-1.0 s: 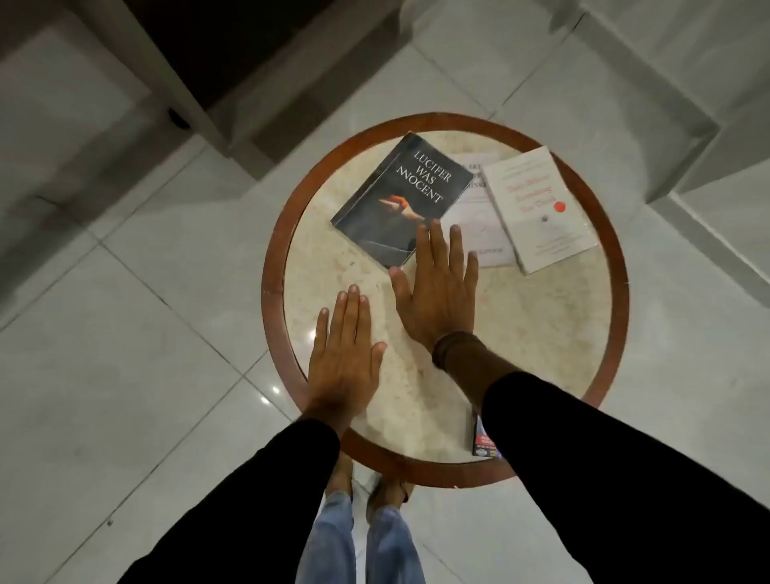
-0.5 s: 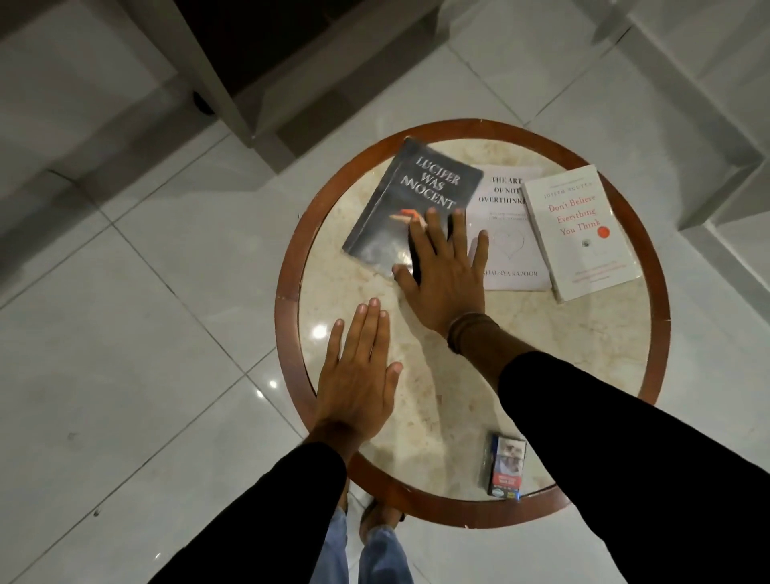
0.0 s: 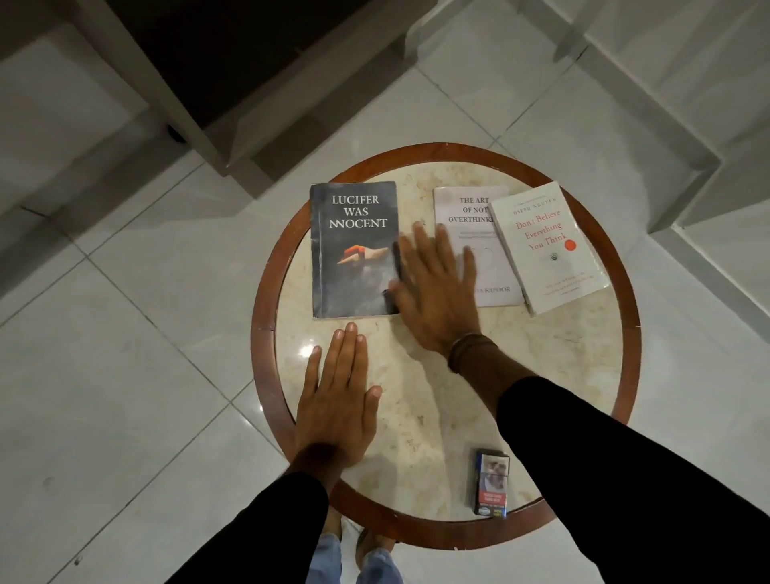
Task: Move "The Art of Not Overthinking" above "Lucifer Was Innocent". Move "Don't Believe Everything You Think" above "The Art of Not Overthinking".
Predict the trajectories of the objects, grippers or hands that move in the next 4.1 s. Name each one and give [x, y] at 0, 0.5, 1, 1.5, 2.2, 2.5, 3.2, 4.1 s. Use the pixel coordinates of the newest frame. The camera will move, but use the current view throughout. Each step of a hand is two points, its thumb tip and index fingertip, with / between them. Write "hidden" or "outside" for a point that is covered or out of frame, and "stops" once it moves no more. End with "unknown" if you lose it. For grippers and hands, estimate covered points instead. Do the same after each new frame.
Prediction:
pale lilac book "The Art of Not Overthinking": [478, 246] [478, 246] [472, 246] [474, 244] [349, 249] stops
white book "Don't Believe Everything You Think": [549, 247] [571, 253] [581, 263] [581, 263] [581, 263] [581, 263] [554, 272] [489, 258]
right hand: [396, 280]/[406, 238] [538, 289]/[562, 265] [468, 258]/[511, 249] [472, 261]/[497, 251] [373, 265]/[390, 257] [432, 256]/[467, 243] [528, 296]/[572, 294] [513, 270]/[513, 263]

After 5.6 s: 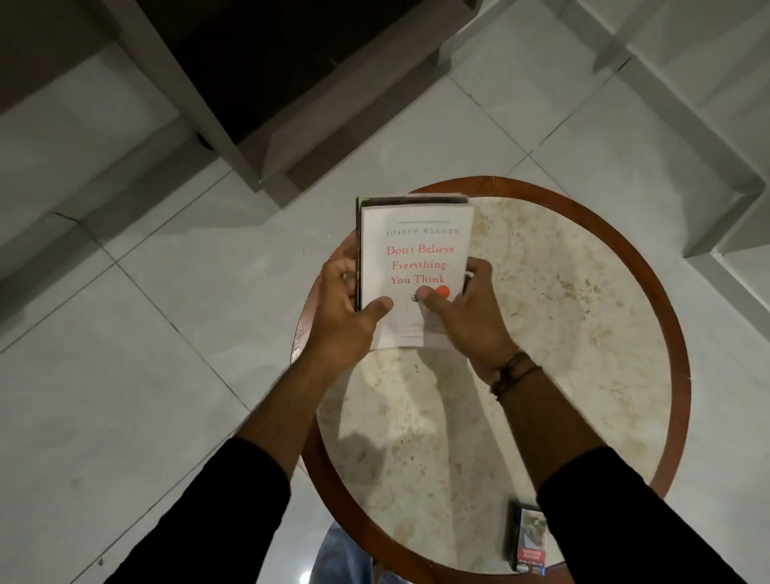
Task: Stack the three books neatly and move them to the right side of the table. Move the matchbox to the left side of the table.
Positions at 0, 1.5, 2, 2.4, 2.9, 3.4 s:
dark book "Lucifer Was Innocent": [410, 267] [627, 404] [621, 396] stops
white book "Don't Believe Everything You Think": [415, 276] [632, 413] stops
small red and blue matchbox: [529, 538] [529, 538] [529, 538] [533, 539] [511, 522] [419, 333]
left hand: [391, 299]/[364, 267] [605, 428]/[589, 393] [582, 424]/[564, 380] [409, 416]/[387, 365] [373, 392]/[358, 344] [371, 391]/[357, 346]
right hand: [422, 294]/[450, 266] [640, 435]/[653, 424] [671, 447]/[704, 462] [529, 545]/[558, 528] [480, 526]/[519, 503] [399, 343]/[426, 322]

